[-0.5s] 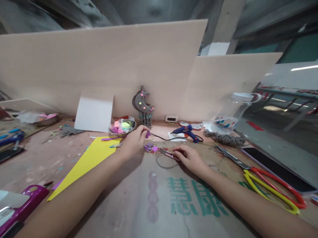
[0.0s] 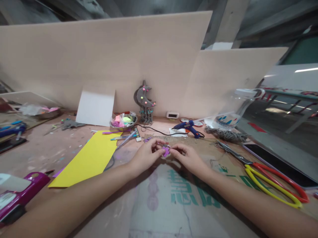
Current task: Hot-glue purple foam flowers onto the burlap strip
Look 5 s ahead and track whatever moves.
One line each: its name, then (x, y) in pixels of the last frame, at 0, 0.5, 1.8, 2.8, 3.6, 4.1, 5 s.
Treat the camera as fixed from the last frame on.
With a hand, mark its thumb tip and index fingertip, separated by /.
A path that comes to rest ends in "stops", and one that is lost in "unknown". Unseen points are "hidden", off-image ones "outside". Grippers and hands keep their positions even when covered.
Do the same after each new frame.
purple foam flower: (166, 151) (166, 157) (157, 145) (167, 154) (168, 150) stops
left hand: (165, 151)/(166, 146) (166, 154)/(168, 153) (157, 142)/(155, 146) (164, 154)/(167, 155) (160, 152)/(164, 151) (163, 152)/(164, 156) (164, 152)/(164, 155)
right hand: (170, 150)/(169, 154) (170, 152)/(169, 157) (167, 168)/(166, 163) (171, 151)/(171, 155) (172, 149)/(172, 153) (169, 152)/(168, 153) (171, 147)/(171, 151)

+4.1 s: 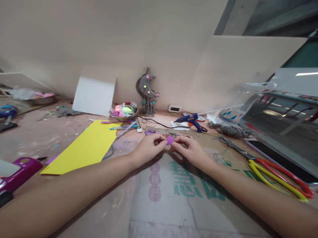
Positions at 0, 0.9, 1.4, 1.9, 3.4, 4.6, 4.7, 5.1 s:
blue hot glue gun: (190, 120) (190, 120) (191, 119) (193, 115) (192, 143) stops
left hand: (167, 143)/(168, 147) (169, 143)/(168, 147) (164, 139)/(163, 144) stops
right hand: (174, 143)/(173, 144) (176, 138)/(175, 143) (192, 124)/(192, 120) (188, 119)/(188, 124) (185, 147)/(190, 154) (184, 148)/(182, 143) (183, 148)/(182, 143) (184, 148)/(183, 145)

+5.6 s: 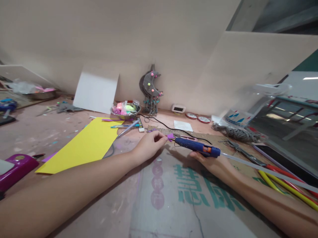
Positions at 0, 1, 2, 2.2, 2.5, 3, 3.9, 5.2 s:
blue hot glue gun: (197, 146) (198, 145) (198, 145) (198, 146) (198, 146) (223, 124) (195, 120) (195, 120)
gray yarn strand: (186, 159) (186, 159) (186, 159) (186, 159) (186, 159) (186, 159) (186, 159) (173, 150)
right hand: (190, 151)/(189, 148) (190, 148)/(190, 148) (191, 149)/(191, 149) (191, 150)/(191, 151) (190, 150)/(190, 149) (212, 128)/(203, 134) (200, 139)/(200, 133) (177, 140)/(178, 143)

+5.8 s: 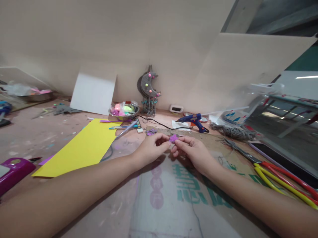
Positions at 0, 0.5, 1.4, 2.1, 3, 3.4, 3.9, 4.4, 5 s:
purple foam flower: (173, 139) (173, 139) (171, 140) (173, 148) (176, 144) (174, 149) (175, 144) stops
left hand: (170, 144)/(171, 145) (170, 140)/(172, 144) (167, 141)/(166, 146) (169, 149)/(168, 153) (170, 146)/(173, 145) (170, 147)/(171, 151) (173, 147)/(171, 158) (175, 146)/(175, 147) (172, 146)/(171, 151)
right hand: (175, 140)/(173, 144) (175, 141)/(173, 145) (178, 142)/(176, 143) (179, 145)/(176, 145) (177, 142)/(178, 148) (177, 145)/(178, 152) (179, 143)/(178, 148) stops

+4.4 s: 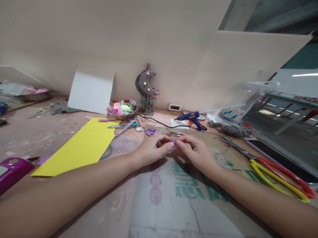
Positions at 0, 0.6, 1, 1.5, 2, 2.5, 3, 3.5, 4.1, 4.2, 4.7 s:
left hand: (173, 144)/(173, 144) (170, 143)/(170, 148) (171, 145)/(170, 150) (172, 143)/(169, 150) (175, 151)/(173, 157) (171, 141)/(173, 144) (170, 145)/(170, 149) (170, 143)/(170, 149) (170, 144)/(170, 149) (170, 142)/(170, 149) (170, 141)/(169, 147)

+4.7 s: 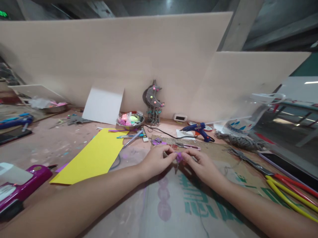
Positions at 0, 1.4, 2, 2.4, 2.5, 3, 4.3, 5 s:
purple foam flower: (179, 157) (176, 151) (172, 148) stops
gray yarn strand: (176, 167) (178, 163) (176, 160) (176, 160) (176, 160) (177, 161) (177, 162) (170, 157)
small thread snips: (180, 145) (185, 146) (190, 143) (185, 152) (184, 153) (184, 153) (182, 155) hidden
left hand: (177, 153)/(176, 159) (175, 150)/(174, 154) (171, 145)/(168, 151) (171, 145)/(168, 151) (171, 145)/(168, 151) (172, 147)/(169, 152) (173, 147)/(170, 153) (170, 145)/(169, 149)
right hand: (182, 153)/(182, 161) (190, 147)/(187, 143) (194, 146)/(192, 141) (187, 156)/(188, 152) (186, 157)/(187, 153) (185, 157)/(184, 153) (185, 159)/(185, 157) (186, 147)/(183, 145)

